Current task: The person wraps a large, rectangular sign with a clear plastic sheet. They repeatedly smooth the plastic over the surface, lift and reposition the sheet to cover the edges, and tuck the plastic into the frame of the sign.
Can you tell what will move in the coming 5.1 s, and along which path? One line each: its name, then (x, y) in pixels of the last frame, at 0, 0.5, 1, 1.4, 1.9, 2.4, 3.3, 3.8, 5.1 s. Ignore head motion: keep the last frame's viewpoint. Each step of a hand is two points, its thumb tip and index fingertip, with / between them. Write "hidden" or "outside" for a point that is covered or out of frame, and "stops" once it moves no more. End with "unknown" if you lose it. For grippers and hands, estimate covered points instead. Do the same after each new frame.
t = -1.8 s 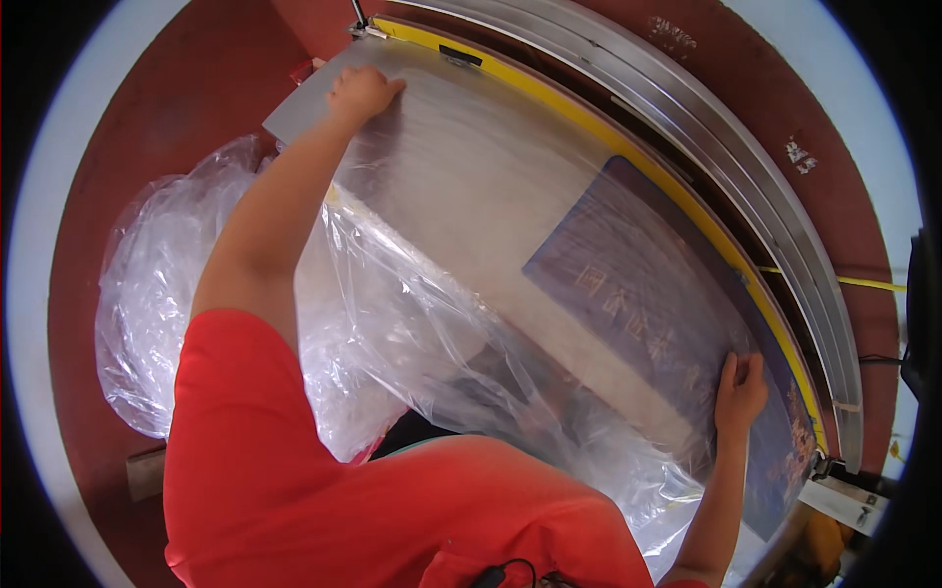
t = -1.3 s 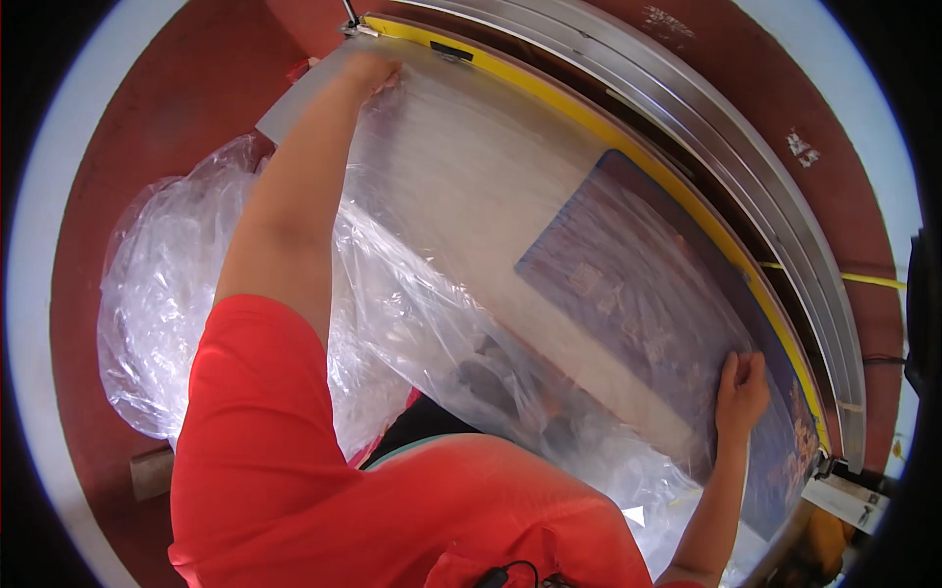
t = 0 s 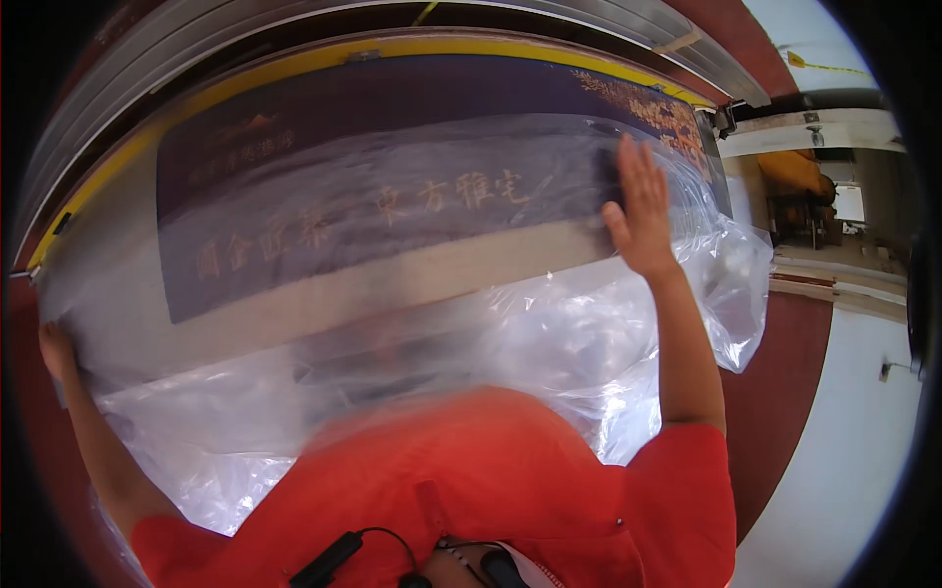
clear plastic sheet: (390, 294) (406, 311) (390, 253) (373, 216) (368, 228) (351, 257) (402, 316) (477, 255) (193, 375)
left hand: (50, 323)/(45, 322) (42, 366)/(42, 357) (45, 280)/(44, 282) (50, 224)/(54, 227) (45, 239)/(53, 237) unknown
right hand: (606, 203)/(622, 154) (625, 163)/(633, 165) (658, 119)/(657, 131) (642, 74)/(647, 91) (659, 76)/(648, 83) (569, 65)/(559, 70) (429, 240)/(451, 212) (847, 201)/(854, 185) (189, 425)/(210, 415)

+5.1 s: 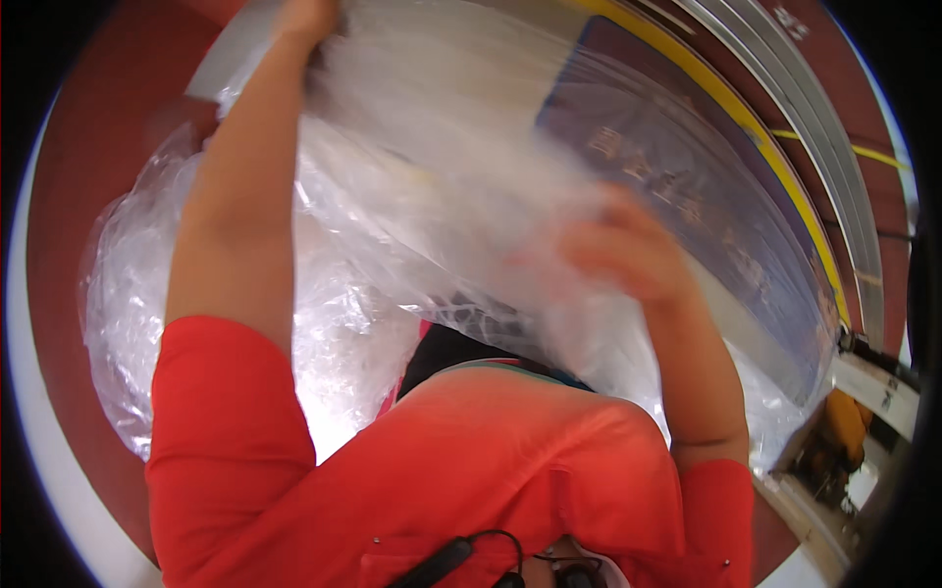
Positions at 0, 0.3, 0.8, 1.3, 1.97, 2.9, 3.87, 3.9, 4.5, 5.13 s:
clear plastic sheet: (471, 198) (635, 263) (674, 294) (652, 281) (671, 269) (626, 224) (690, 311) (693, 315) (618, 319) (667, 306)
left hand: outside outside outside (272, 9)/(262, 14) outside outside (792, 214)/(775, 200) (799, 227)/(785, 217) (137, 105)/(138, 108) (270, 2)/outside
right hand: (565, 242)/(551, 250) (807, 445)/(810, 441) (789, 407)/(802, 401) (785, 302)/(809, 287) (826, 289)/(823, 290) (835, 279)/(826, 277) (798, 237)/(791, 235) (798, 236)/(792, 233) (773, 354)/(774, 329) (808, 367)/(824, 360)

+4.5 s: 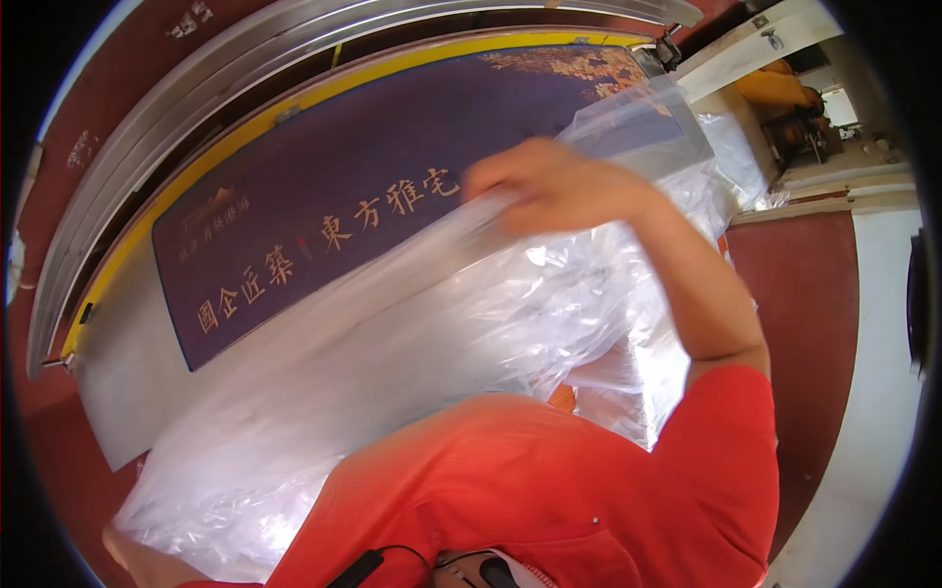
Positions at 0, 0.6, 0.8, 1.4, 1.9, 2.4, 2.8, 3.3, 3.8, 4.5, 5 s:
clear plastic sheet: (412, 331) (406, 297) (353, 315) (319, 321) (343, 337) (412, 304) (409, 290) (413, 294) (395, 278) (367, 256) (375, 254)
left hand: (105, 497)/(107, 497) (90, 378)/(86, 380) (91, 395)/(88, 398) (89, 351)/(87, 354) (89, 368)/(89, 373) (90, 370)/(89, 374) (91, 381)/(91, 387) (94, 402)/(94, 407) (64, 398)/(65, 405) (70, 345)/(74, 351) (67, 351)/(69, 348)
right hand: (507, 221)/(482, 199) (646, 121)/(653, 95) (599, 98)/(597, 68) (237, 521)/(245, 512) (773, 166)/(720, 125) (664, 182)/(673, 171) (533, 155)/(545, 97) (585, 86)/(597, 69) (612, 47)/(609, 60) (591, 29)/(597, 41) (609, 32)/(605, 42)

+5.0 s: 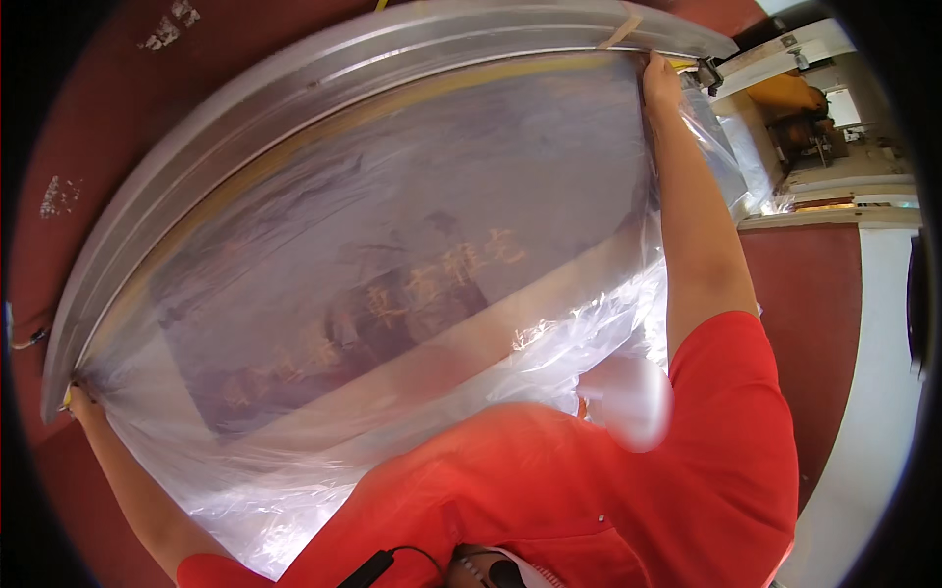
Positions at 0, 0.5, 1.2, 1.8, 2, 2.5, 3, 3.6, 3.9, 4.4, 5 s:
clear plastic sheet: (412, 287) (402, 342) (521, 337) (522, 334) (527, 335) (439, 361) (527, 300) (449, 353) (374, 383) (291, 442) (298, 414)
left hand: (73, 372)/(75, 368) (86, 482)/(88, 477) (530, 149)/(497, 157) (597, 127)/(587, 124) (579, 135)/(570, 130) (133, 542)/(132, 534) (88, 354)/(79, 351) (102, 421)/(100, 425) (97, 391)/(88, 389) (99, 407)/(107, 404) (101, 398)/(109, 400)
right hand: (660, 54)/(652, 61) (489, 240)/(486, 164) (553, 328)/(574, 258) (555, 335)/(572, 267) (564, 311)/(585, 246) (472, 295)/(456, 266) unknown

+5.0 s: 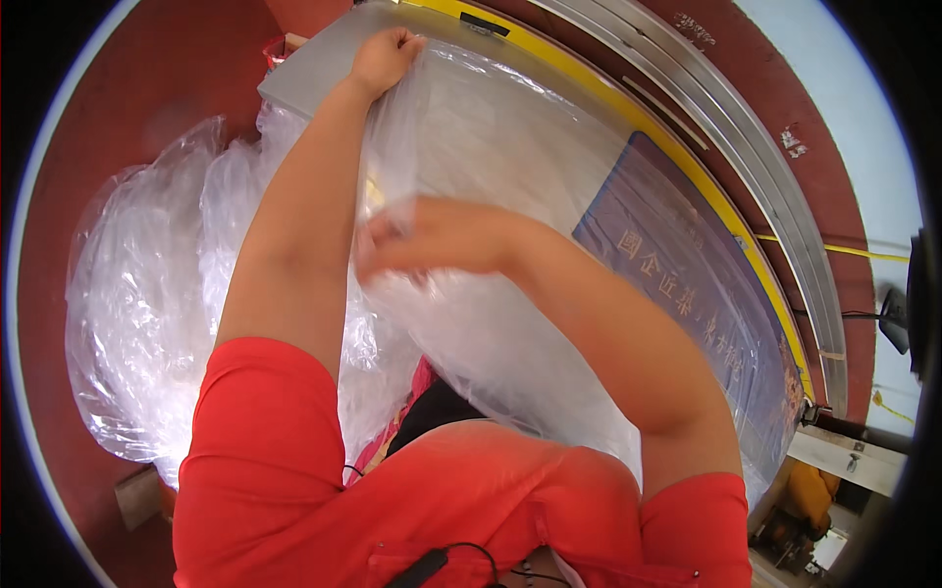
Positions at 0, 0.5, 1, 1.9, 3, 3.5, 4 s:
clear plastic sheet: (508, 287) (618, 344) (644, 368) (638, 369) (622, 302) (637, 308) (660, 345)
left hand: (424, 41)/(414, 51) (397, 35)/(386, 34) (345, 32)/(338, 28) (254, 31)/(282, 32) outside/(398, 13) outside (704, 187)/(689, 174)
right hand: (374, 265)/(380, 281) (793, 505)/(798, 486) (776, 455)/(793, 428) (769, 350)/(770, 350) (800, 340)/(789, 346) (791, 323)/(782, 325) (760, 303)/(753, 307)

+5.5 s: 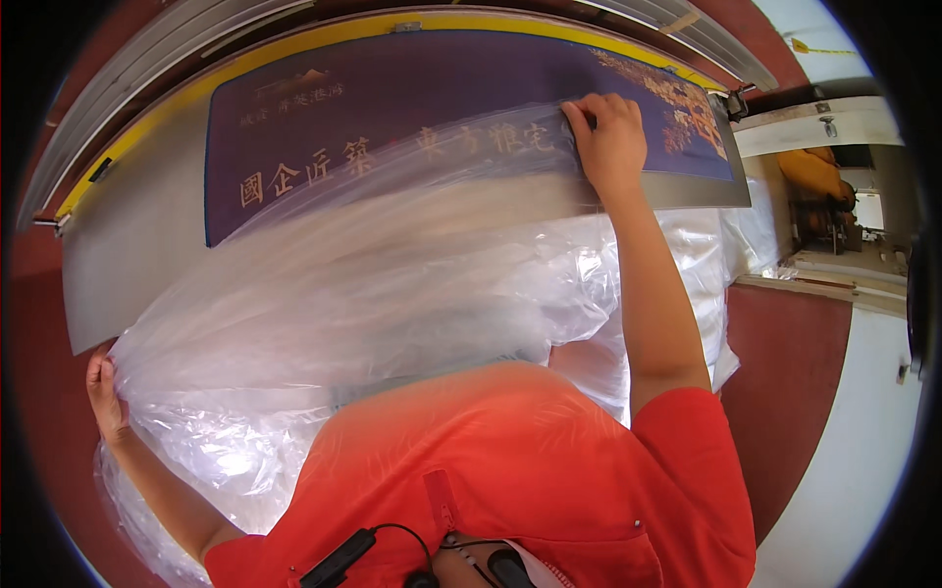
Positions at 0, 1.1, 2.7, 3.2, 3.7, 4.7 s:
clear plastic sheet: (390, 279) (375, 188) (361, 389) (397, 341) (518, 222) (522, 223)
left hand: (105, 362)/(108, 351) (118, 134)/(118, 146) (297, 278)/(291, 251) (91, 465)/(85, 460) (109, 169)/(112, 188) (108, 225)/(96, 223)
right hand: (570, 109)/(579, 106) (587, 29)/(589, 43) (307, 319)/(337, 309) (624, 352)/(617, 343) (770, 277)/(813, 256) (652, 288)/(659, 279)

